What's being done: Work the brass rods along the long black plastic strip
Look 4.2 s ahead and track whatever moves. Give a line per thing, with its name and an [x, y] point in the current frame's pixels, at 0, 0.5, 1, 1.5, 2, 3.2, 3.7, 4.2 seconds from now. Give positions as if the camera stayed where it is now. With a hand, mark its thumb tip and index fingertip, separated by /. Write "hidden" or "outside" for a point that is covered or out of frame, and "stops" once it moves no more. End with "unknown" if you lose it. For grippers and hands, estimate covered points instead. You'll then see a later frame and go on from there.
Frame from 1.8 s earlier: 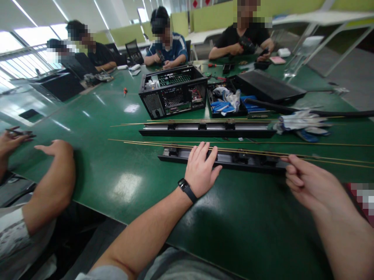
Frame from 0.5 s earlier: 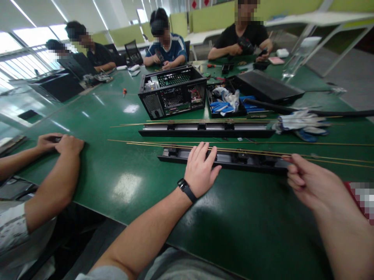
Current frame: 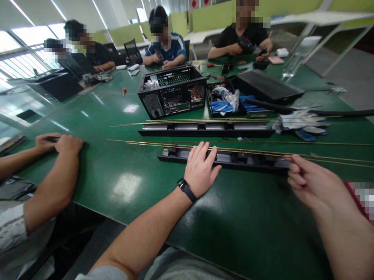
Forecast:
long thin brass rod: [243, 152] [246, 152] [242, 151] [245, 151] [245, 152] [241, 151] [233, 151] [233, 151]
right hand: [284, 154]/[289, 157] [289, 154]/[293, 158] [280, 152]/[286, 157] [286, 155]/[290, 157] [285, 153]/[291, 158] [282, 147]/[288, 158] stops

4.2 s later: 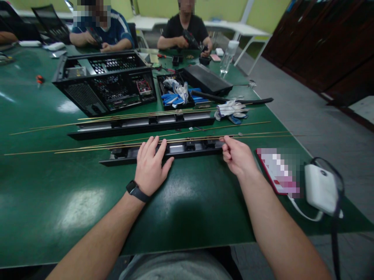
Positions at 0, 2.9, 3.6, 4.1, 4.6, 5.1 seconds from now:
long thin brass rod: [186, 140] [190, 140] [201, 139] stops
right hand: [219, 131]/[222, 139] [225, 140]/[228, 141] [224, 133]/[227, 138] [224, 131]/[228, 138] [221, 131]/[225, 138] [224, 133]/[229, 138]

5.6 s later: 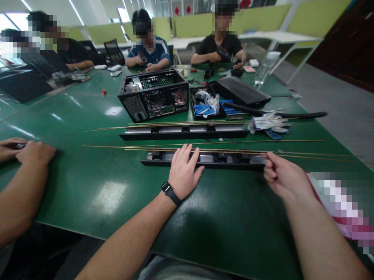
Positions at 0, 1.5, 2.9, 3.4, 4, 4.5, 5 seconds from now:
right hand: [261, 151]/[267, 154] [256, 150]/[258, 154] [264, 151]/[265, 154] [257, 151]/[262, 154] [261, 152]/[263, 153] stops

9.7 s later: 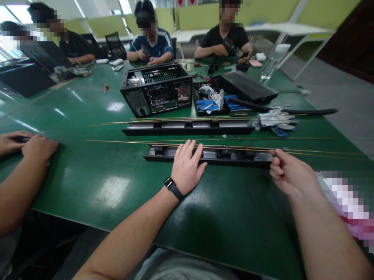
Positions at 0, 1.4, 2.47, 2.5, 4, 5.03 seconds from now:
long thin brass rod: [245, 149] [245, 148] [245, 149] [244, 149] [231, 148] [227, 147]
right hand: [272, 151]/[272, 151] [268, 149]/[272, 151] [268, 147]/[272, 151] [266, 147]/[270, 151] [258, 145]/[262, 153] [265, 144]/[270, 152]

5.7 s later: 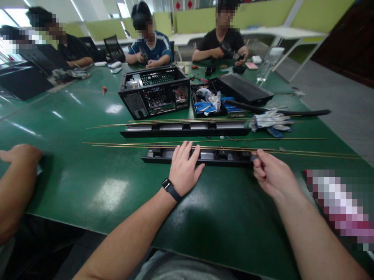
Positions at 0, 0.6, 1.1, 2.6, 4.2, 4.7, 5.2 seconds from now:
long thin brass rod: [219, 148] [215, 148] [212, 148] [205, 148] [193, 150] stops
right hand: [252, 144]/[257, 153] [253, 143]/[257, 153] [255, 144]/[259, 153] [255, 144]/[258, 152] [255, 150]/[259, 150] [261, 145]/[263, 155] [254, 144]/[258, 152]

